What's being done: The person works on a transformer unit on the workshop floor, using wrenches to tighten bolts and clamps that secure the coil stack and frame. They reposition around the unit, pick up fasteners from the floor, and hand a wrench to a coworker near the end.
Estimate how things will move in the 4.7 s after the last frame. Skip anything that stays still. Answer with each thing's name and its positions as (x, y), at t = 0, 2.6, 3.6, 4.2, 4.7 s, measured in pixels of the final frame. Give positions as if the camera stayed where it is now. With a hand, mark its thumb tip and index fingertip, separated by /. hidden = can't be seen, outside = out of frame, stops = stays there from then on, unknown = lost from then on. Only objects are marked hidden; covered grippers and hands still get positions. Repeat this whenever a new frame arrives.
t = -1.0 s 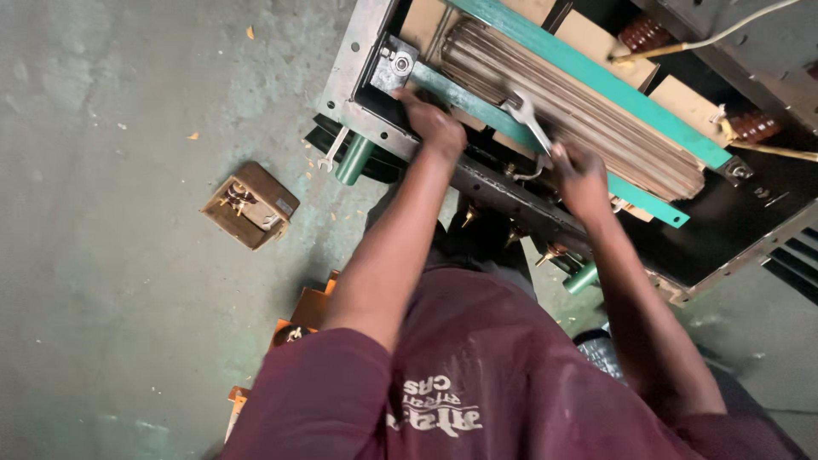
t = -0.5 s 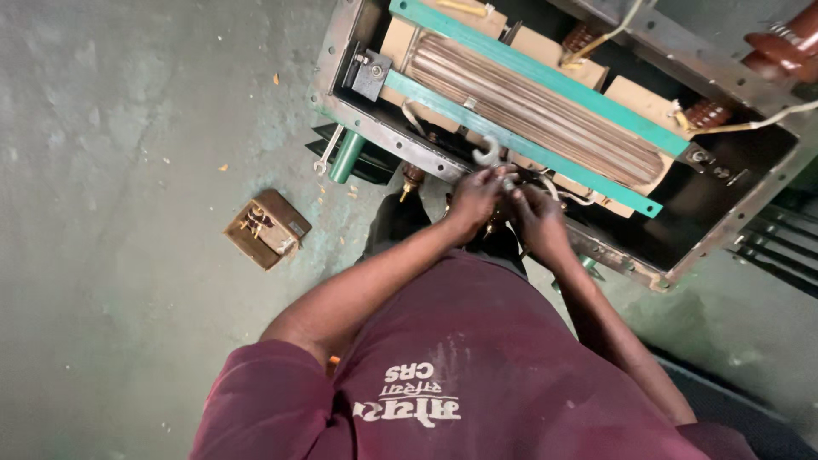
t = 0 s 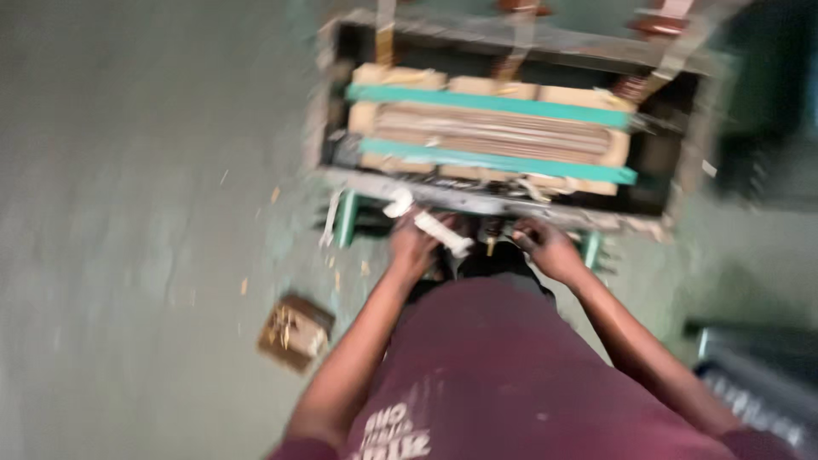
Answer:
open-ended steel wrench: (428, 224) (403, 375) (423, 397) (443, 366) (412, 240)
long steel ring spanner: hidden hidden (411, 366) (567, 226) (605, 210)
left hand: (413, 213)/(426, 211) (410, 365)/(405, 371) (417, 384)/(434, 389) (444, 366)/(445, 364) (398, 224)/(396, 221)
right hand: (515, 234)/(518, 226) outside (427, 374)/(381, 366) (544, 246)/(537, 225) (560, 214)/(558, 205)

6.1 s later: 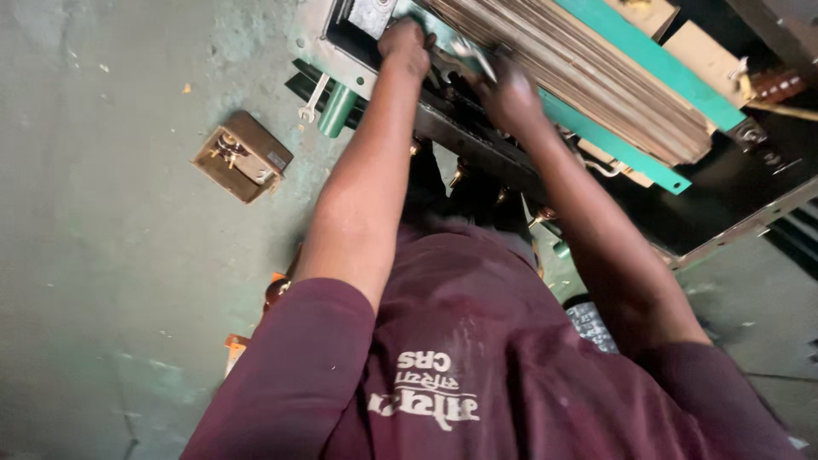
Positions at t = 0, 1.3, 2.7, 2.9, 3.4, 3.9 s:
open-ended steel wrench: hidden hidden (526, 95) (528, 103) (463, 90) hidden
long steel ring spanner: (492, 77) (464, 82) (571, 130) (567, 132) (516, 117) (483, 92)
left hand: (414, 3)/outside (414, 32)/(412, 30) (393, 58)/(396, 57) (391, 61)/(393, 60) (392, 19)/(383, 22) (369, 9)/(388, 6)
right hand: (470, 79)/(482, 62) (435, 75)/(443, 68) (546, 132)/(546, 131) (544, 130)/(544, 127) (484, 108)/(494, 104) (451, 81)/(451, 83)

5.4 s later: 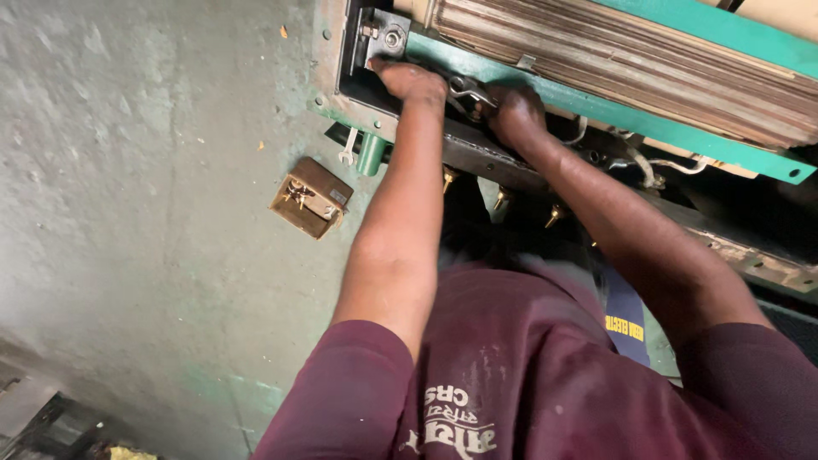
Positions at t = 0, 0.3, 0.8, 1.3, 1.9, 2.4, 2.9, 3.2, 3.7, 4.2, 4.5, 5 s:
long steel ring spanner: (505, 109) (501, 104) (503, 90) (535, 88) (516, 111) (533, 122) (507, 115) (511, 116) (513, 118) (507, 112) (508, 110) (515, 112)
left hand: (440, 88)/(404, 69) (440, 69)/(418, 59) (431, 63)/(421, 49) (429, 47)/(410, 44) (431, 66)/(402, 59) (433, 79)/(409, 76) (442, 84)/(411, 77) (452, 97)/(411, 81) (458, 116)/(419, 89) (453, 108)/(420, 78) (451, 101)/(422, 77) (413, 55)/(423, 51)
right hand: (474, 101)/(479, 96) (478, 94)/(477, 90) (483, 81)/(478, 74) (479, 72)/(481, 62) (487, 95)/(487, 85) (507, 120)/(519, 112) (483, 112)/(488, 98) (491, 119)/(501, 115) (480, 120)/(486, 110) (474, 119)/(480, 105) (474, 119)/(479, 96) (488, 114)/(501, 94)

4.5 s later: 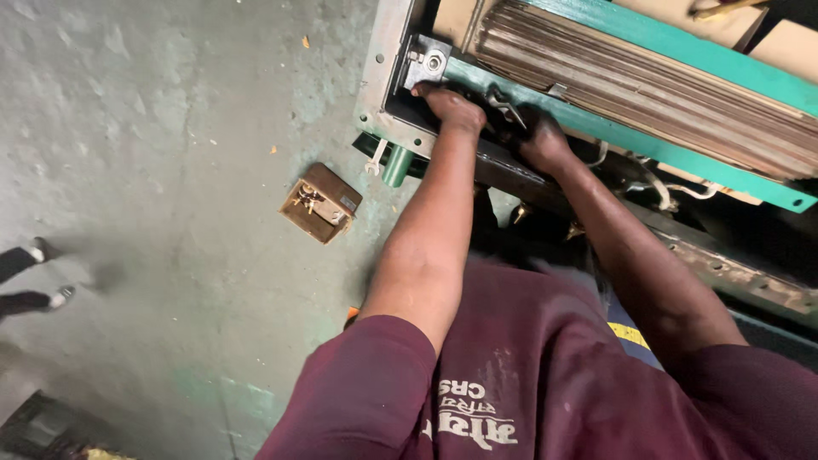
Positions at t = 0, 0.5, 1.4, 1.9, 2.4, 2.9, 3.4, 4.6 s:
open-ended steel wrench: hidden hidden hidden (492, 97) (502, 92) (511, 98) hidden (508, 99)
long steel ring spanner: (529, 128) (535, 130) outside (552, 33) (535, 77) (551, 29) (534, 82) (549, 46)
left hand: (472, 116)/(445, 92) (441, 71)/(447, 67) (420, 72)/(466, 36) (403, 62)/(455, 26) (423, 56)/(465, 17) (425, 65)/(474, 30) (423, 69)/(464, 35) (425, 68)/(476, 31)
right hand: (496, 134)/(502, 112) (509, 130)/(522, 112) (489, 45)/(501, 38) (483, 57)/(508, 37) (484, 63)/(505, 68) (496, 44)/(509, 42) (496, 67)/(508, 66) (517, 48)/(524, 47)

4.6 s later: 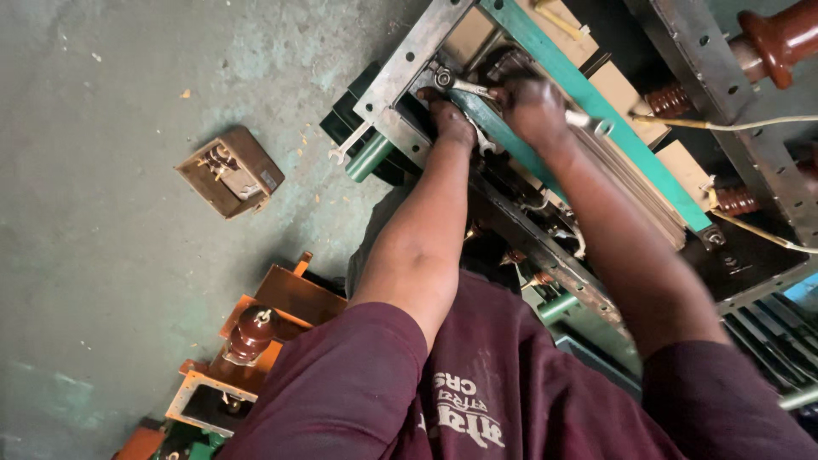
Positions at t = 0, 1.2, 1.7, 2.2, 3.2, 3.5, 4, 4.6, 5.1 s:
long steel ring spanner: (524, 102) (532, 74) (512, 148) (536, 70) (522, 120) (536, 79) (510, 124) (527, 99) (517, 136)
right hand: (499, 94)/(504, 94) (505, 71)/(517, 65) (507, 143)/(510, 151) (524, 66)/(540, 64) (521, 119)/(531, 125) (532, 84)/(537, 78) (506, 119)/(513, 120) (528, 103)/(538, 98) (519, 136)/(527, 147)

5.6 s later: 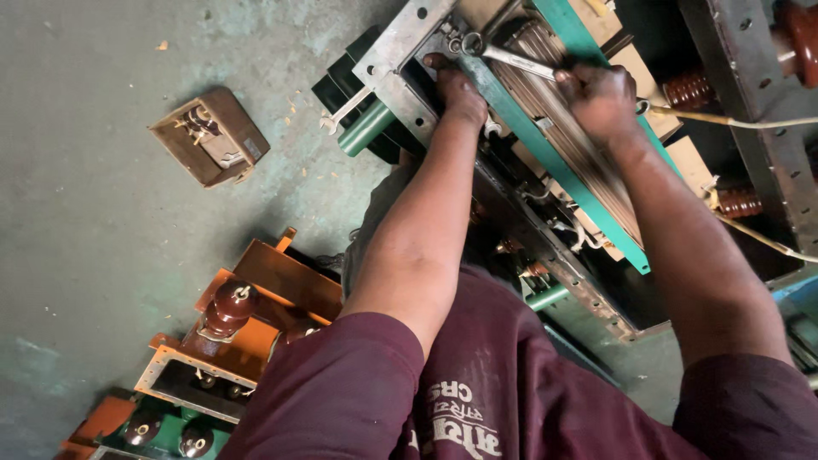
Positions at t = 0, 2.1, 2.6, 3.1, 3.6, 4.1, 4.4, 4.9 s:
long steel ring spanner: (557, 75) (567, 30) (560, 27) (553, 24) (501, 114) (550, 70) (539, 78) (506, 114)
left hand: (417, 42)/(467, 33) (436, 36)/(473, 20) (421, 34)/(457, 47) (419, 15)/(455, 49) (422, 21)/(466, 20) (422, 26)/(458, 27) (423, 21)/(452, 40) (422, 22)/(462, 15)
right hand: (559, 78)/(571, 85) (574, 22)/(596, 16) unknown

